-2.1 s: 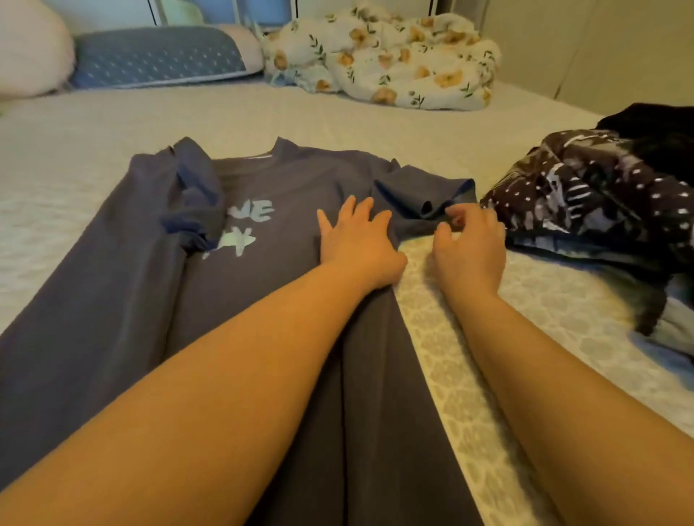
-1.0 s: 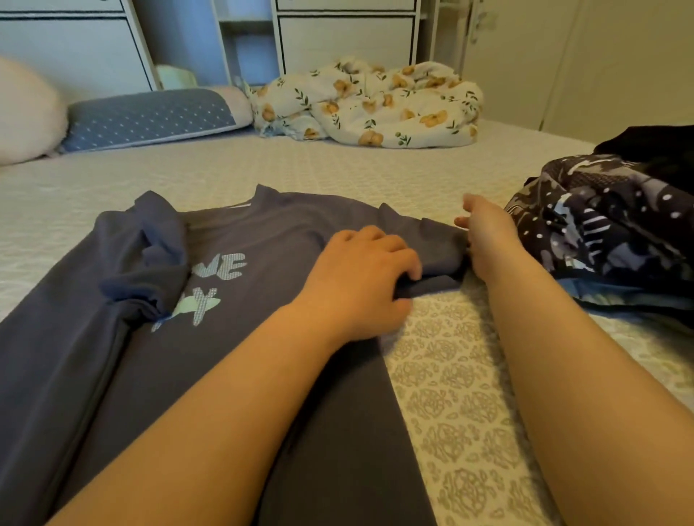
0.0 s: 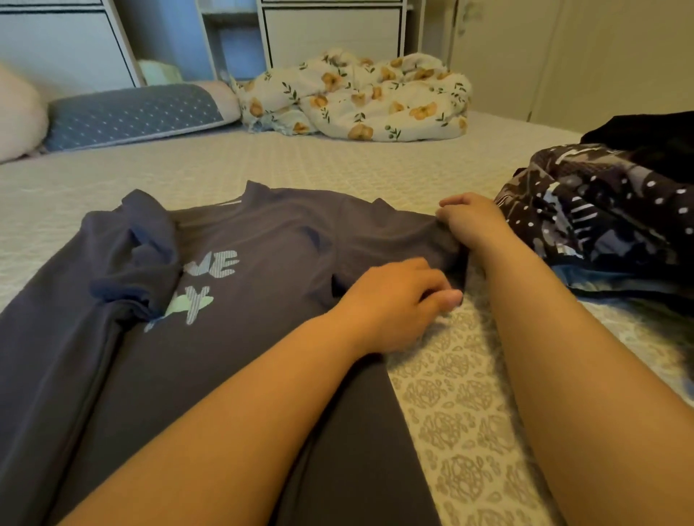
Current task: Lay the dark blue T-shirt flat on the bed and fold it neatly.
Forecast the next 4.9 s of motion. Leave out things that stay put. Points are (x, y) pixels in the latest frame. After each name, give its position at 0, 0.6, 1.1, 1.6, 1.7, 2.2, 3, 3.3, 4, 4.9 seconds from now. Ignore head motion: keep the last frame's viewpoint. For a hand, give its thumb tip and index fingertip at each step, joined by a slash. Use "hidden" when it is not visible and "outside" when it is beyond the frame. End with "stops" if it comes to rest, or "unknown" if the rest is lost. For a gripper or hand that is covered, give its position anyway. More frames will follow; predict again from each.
dark blue T-shirt: (239, 331) (211, 329) (227, 344) (214, 340) (211, 343) (206, 346) (222, 342) (221, 337) (211, 344) (105, 495)
left hand: (454, 285)/(451, 302) (347, 172)/(363, 194) (182, 227)/(154, 221) (135, 235)/(152, 193) (161, 241)/(174, 219) (121, 271)/(133, 272) (217, 262)/(194, 241) (209, 258)/(181, 238) (107, 234)/(100, 207) outside/(66, 459)
right hand: (439, 209)/(438, 201) (367, 197)/(378, 179) (287, 220)/(287, 222) (219, 259)/(235, 236) (195, 271)/(213, 240) (242, 260)/(265, 227) (280, 218)/(278, 210) (267, 193)/(265, 190) (227, 236)/(244, 217) outside/(276, 467)

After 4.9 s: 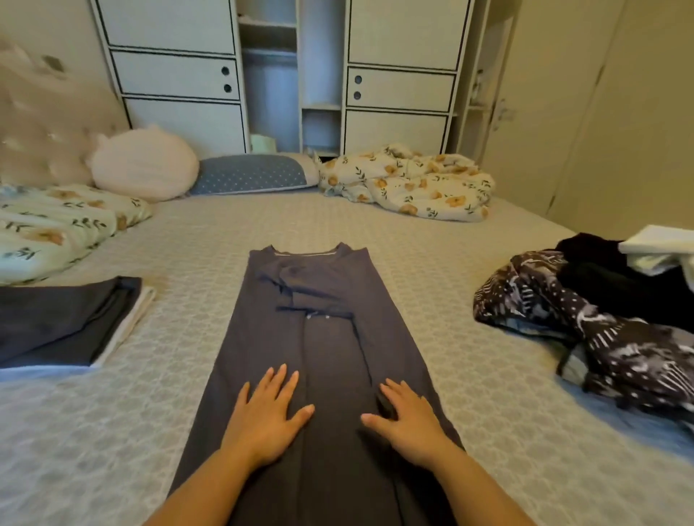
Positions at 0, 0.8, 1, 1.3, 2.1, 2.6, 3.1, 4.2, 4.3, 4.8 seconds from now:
dark blue T-shirt: (320, 374) (311, 435) (316, 432) (320, 436) (314, 411) (323, 484) (323, 436) (323, 435) (322, 443) (320, 433)
left hand: (310, 402)/(293, 365) outside/(292, 498) outside/(301, 499) outside/(303, 511) outside/(254, 522) outside (192, 501)/outside outside/(260, 482) outside/(239, 495) outside
right hand: (362, 411)/(378, 379) outside/(385, 505) outside/(405, 503) outside/(404, 516) (462, 514)/(423, 489) (462, 519)/(442, 515) (449, 471)/(455, 481) (408, 516)/(415, 453) outside/(425, 469) (495, 525)/outside

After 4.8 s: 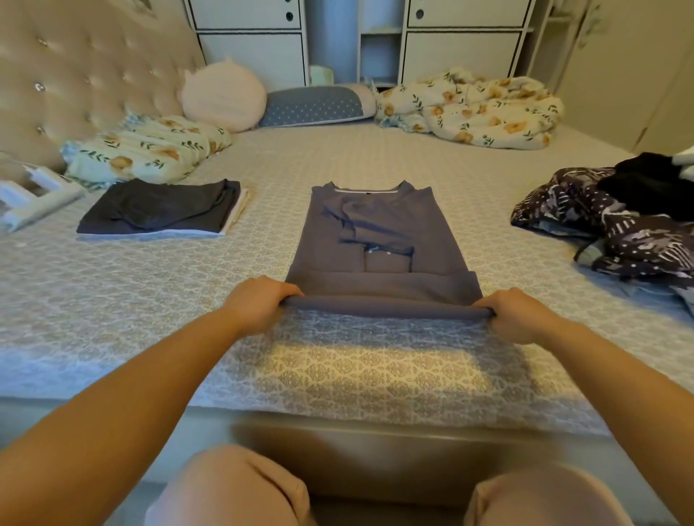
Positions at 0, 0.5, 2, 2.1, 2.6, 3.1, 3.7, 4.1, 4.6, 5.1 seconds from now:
dark blue T-shirt: (377, 255) (392, 278) (389, 276) (388, 271) (410, 303) (398, 294) (401, 291) (401, 290) (300, 252) (175, 191)
left hand: (283, 298)/(300, 302) (315, 251)/(312, 263) (307, 321)/(327, 296) (301, 313)/(321, 297) (302, 266)/(312, 274) (318, 235)/(311, 239) (375, 267)/(359, 251) (328, 274)/(306, 283) (209, 220)/(200, 227) (83, 160)/(77, 166)
right hand: (490, 318)/(469, 325) (478, 260)/(472, 280) (485, 327)/(463, 297) (486, 320)/(464, 295) (520, 286)/(505, 288) (476, 254)/(485, 263) (425, 267)/(439, 250) (471, 279)/(507, 286) (374, 224)/(384, 226) (228, 161)/(236, 163)

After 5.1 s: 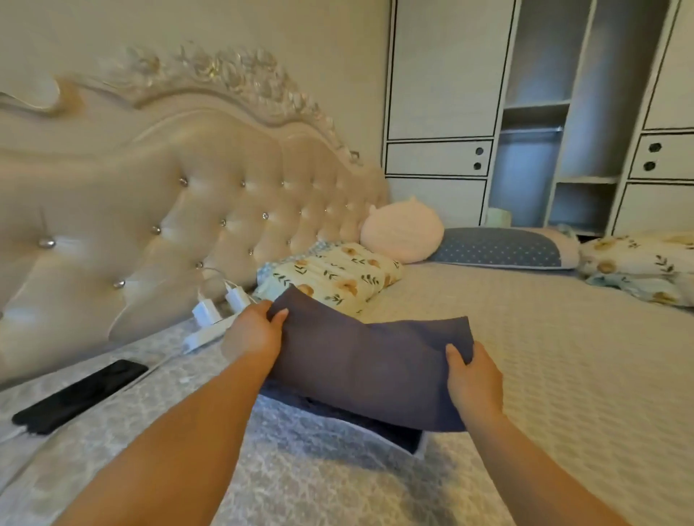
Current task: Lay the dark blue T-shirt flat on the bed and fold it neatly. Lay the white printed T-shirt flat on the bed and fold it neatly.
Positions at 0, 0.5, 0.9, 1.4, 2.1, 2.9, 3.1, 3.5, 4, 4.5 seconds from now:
dark blue T-shirt: (367, 367) (353, 361) (349, 363) (339, 359) hidden hidden hidden hidden hidden hidden
left hand: (281, 306)/(272, 309) (326, 385)/(339, 353) (327, 351)/(334, 343) (417, 412)/(414, 377) unknown
right hand: (453, 343)/(456, 342) (417, 371)/(421, 374) (400, 358)/(425, 334) (451, 449)/(448, 410) unknown

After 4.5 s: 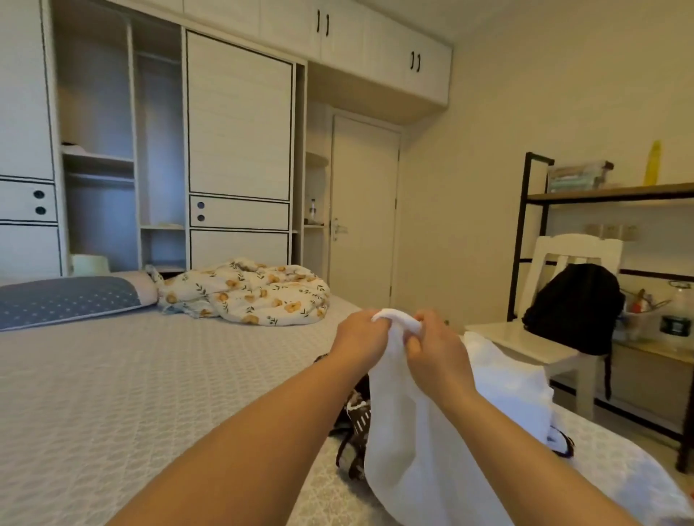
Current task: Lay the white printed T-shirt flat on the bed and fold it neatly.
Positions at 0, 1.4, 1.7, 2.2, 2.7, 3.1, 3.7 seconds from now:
white printed T-shirt: (445, 428) outside outside outside outside outside outside
left hand: (381, 320)/(391, 324) outside outside outside outside outside outside
right hand: (415, 333)/(412, 327) (107, 67)/(131, 77) (26, 31)/(45, 62) outside (116, 67)/(132, 88) outside/(20, 101) outside

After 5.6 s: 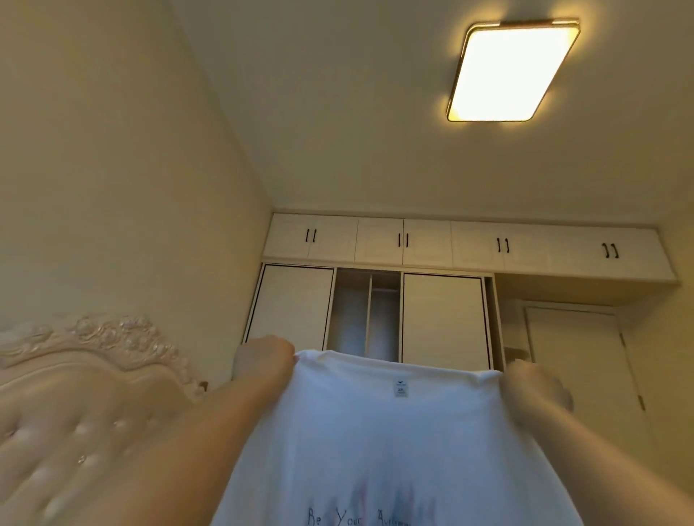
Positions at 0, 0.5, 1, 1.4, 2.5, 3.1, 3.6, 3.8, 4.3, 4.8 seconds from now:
white printed T-shirt: (390, 456) (397, 424) (381, 443) outside outside outside outside outside outside outside
left hand: (290, 352)/(284, 362) (272, 274)/(274, 296) (349, 317)/(289, 245) (359, 479)/(326, 411) outside outside outside outside outside outside
right hand: (520, 384)/(515, 389) (534, 284)/(530, 295) (449, 318)/(523, 266) (438, 468)/(483, 428) outside outside outside outside outside outside

